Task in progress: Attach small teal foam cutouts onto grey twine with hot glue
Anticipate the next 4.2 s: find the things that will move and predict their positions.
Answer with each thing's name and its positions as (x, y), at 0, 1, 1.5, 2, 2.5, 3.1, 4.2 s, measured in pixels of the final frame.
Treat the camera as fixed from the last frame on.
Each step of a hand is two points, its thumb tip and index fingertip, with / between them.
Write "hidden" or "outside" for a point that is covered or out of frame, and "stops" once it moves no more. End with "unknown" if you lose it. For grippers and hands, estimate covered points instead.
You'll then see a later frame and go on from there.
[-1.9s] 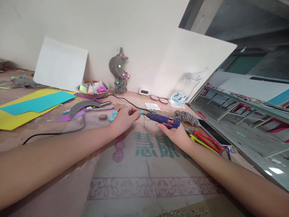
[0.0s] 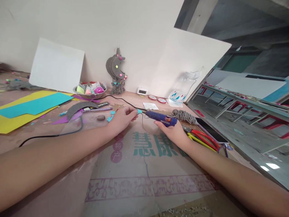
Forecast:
blue hot glue gun: (161, 118) (154, 101) stops
grey twine strand with teal foam cutout: (140, 112) (142, 114) (143, 115) (144, 117) (145, 121) (145, 122) (147, 124)
left hand: (139, 111)/(137, 115) (139, 114)/(137, 118) (141, 115)/(139, 118) (142, 117)/(140, 120) (143, 122)/(141, 124) (144, 122)/(143, 127) (145, 121)/(145, 124)
right hand: (155, 121)/(156, 118) (154, 102)/(156, 104) (157, 111)/(159, 101) (148, 122)/(147, 115) (149, 121)/(149, 122) (148, 120)/(147, 124) (148, 121)/(147, 125)

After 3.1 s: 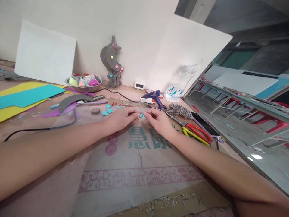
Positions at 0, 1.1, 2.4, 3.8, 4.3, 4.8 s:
grey twine strand with teal foam cutout: (141, 115) (142, 118) (141, 112) (139, 109) stops
left hand: (140, 115)/(138, 120) (141, 115)/(141, 117) (140, 113)/(138, 115) (138, 108)/(137, 112) stops
right hand: (144, 114)/(143, 118) (144, 114)/(143, 118) (143, 115)/(142, 113) (144, 117)/(142, 116) (159, 101)/(163, 93) unknown

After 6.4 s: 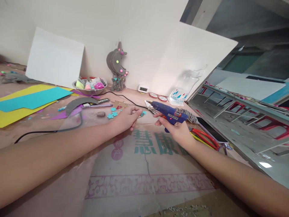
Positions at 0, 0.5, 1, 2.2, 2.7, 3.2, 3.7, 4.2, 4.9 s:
blue hot glue gun: (167, 112) (166, 119) stops
right hand: (160, 117)/(157, 116) (159, 124)/(159, 125) (158, 123)/(158, 120) (157, 124)/(159, 122) (157, 124)/(158, 115) (157, 124)/(157, 117) (157, 124)/(158, 117) (158, 123)/(159, 119) (157, 124)/(159, 120)

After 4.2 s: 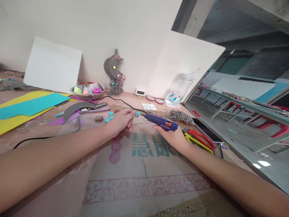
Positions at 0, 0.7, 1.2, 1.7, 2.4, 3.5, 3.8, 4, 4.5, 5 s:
blue hot glue gun: (161, 122) (161, 122) (160, 120) (165, 99) (156, 102) stops
grey twine strand with teal foam cutout: (138, 114) (138, 114) (138, 114) (140, 117) (140, 117) (144, 120) (147, 118) (146, 122) (144, 127) (144, 127)
left hand: (137, 111)/(134, 118) (136, 111)/(134, 118) (137, 111)/(134, 118) (140, 114)/(137, 119) (141, 115)/(139, 119) (144, 122)/(141, 126) (143, 123)/(140, 123) (140, 120)/(144, 111) (139, 121)/(140, 124) (143, 119)/(138, 124)
right hand: (154, 125)/(155, 122) (153, 126)/(155, 123) (154, 123)/(156, 122) (161, 103)/(161, 103) (165, 101)/(168, 98) (147, 119)/(144, 124) (149, 117)/(149, 122) (148, 118)/(148, 124) (145, 122)/(146, 128) (145, 122)/(147, 129)

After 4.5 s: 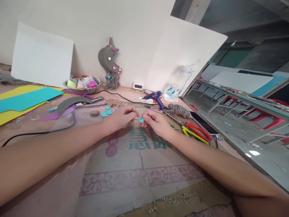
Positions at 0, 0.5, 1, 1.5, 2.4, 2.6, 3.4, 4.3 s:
grey twine strand with teal foam cutout: (141, 121) (141, 120) (144, 116) (141, 119) (142, 118) (142, 118) (141, 118) (141, 114)
left hand: (136, 115)/(138, 118) (140, 113)/(135, 118) (141, 115)/(138, 120) (140, 114)/(138, 119) (141, 119)/(141, 118) (140, 119)/(140, 120) (139, 110)/(140, 114) (138, 117)/(137, 120)
right hand: (142, 115)/(143, 122) (142, 116)/(144, 122) (146, 112)/(146, 119) (144, 115)/(144, 122) (145, 114)/(144, 120) (144, 115)/(144, 121) (145, 114)/(145, 120) (143, 116)/(142, 113)

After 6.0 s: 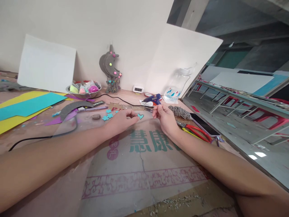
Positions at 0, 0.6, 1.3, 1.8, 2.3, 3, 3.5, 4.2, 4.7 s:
right hand: (159, 103)/(155, 109) (146, 113)/(144, 115) (147, 112)/(144, 112) (149, 110)/(146, 116) (142, 119)/(141, 119) (145, 113)/(142, 116) (150, 109)/(151, 114) (147, 113)/(147, 114) (147, 112)/(145, 116)

